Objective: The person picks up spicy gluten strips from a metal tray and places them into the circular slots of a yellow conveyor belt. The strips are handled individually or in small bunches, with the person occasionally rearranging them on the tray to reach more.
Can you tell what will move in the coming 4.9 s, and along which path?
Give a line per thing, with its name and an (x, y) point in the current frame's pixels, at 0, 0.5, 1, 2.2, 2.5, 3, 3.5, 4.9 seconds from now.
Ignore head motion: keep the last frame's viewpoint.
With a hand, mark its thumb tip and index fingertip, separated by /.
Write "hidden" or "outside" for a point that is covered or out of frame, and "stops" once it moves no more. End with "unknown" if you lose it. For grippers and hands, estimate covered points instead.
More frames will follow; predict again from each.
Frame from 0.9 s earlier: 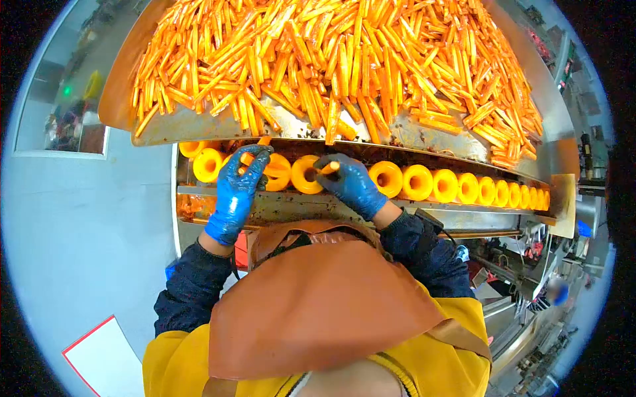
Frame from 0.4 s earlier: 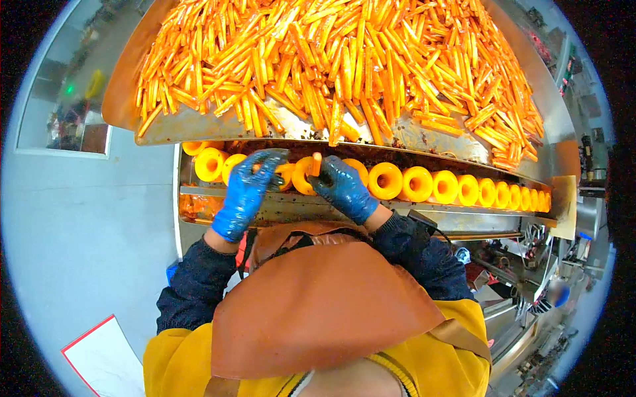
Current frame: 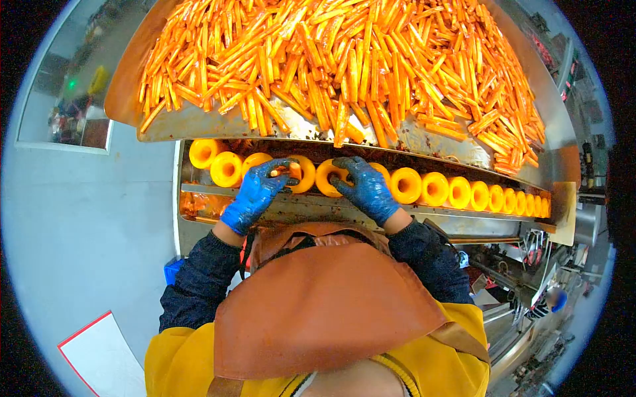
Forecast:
small bunch of orange gluten strips: (288, 171) (271, 164) hidden hidden hidden hidden hidden hidden
bunch of orange gluten strips: hidden hidden hidden (243, 142) (227, 168) (219, 183) (234, 176) (276, 186)
bunch of orange gluten strips: (380, 120) (380, 120) (380, 119) (339, 170) (325, 162) (330, 165) (359, 162) (304, 179)
left hand: (289, 175)/(293, 163) (253, 149)/(264, 145) (321, 130)/(308, 103) (247, 132)/(240, 115) (228, 159)/(226, 148) (222, 179)/(217, 165) (240, 174)/(236, 162) (286, 196)/(286, 169)
right hand: (336, 182)/(338, 162) (348, 185)/(350, 170) (377, 117)/(385, 106) (326, 176)/(325, 170) (316, 165)/(316, 165) (321, 169)/(319, 170) (351, 174)/(356, 159) (302, 193)/(295, 169)

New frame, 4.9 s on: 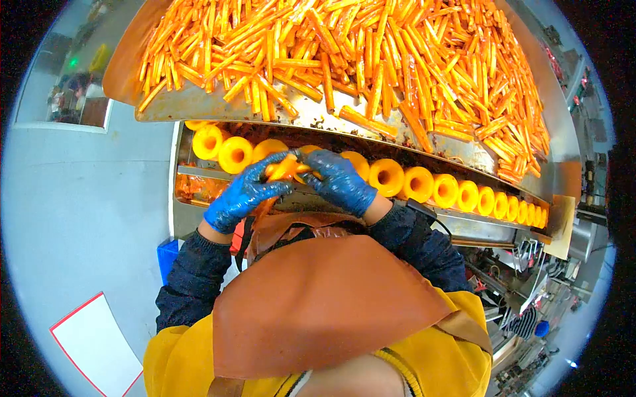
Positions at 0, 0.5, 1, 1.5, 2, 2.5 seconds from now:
bunch of orange gluten strips: (277, 175) (265, 152) hidden hidden hidden hidden
handful of orange gluten strips: (263, 98) (263, 98) (263, 98) (285, 94) (285, 71) (229, 129)
pair of orange gluten strips: (368, 122) (368, 122) (368, 122) (364, 123) (350, 125) (367, 129)
left hand: (287, 186)/(288, 157) (267, 152)/(270, 135) (258, 136)/(256, 111) (281, 90)/(290, 86) (277, 85)/(278, 63) (228, 123)/(223, 115)
right hand: (303, 183)/(298, 158) (326, 163)/(325, 154) (371, 130)/(370, 120) (367, 112)/(378, 104) (364, 125)/(365, 113) (349, 133)/(356, 125)

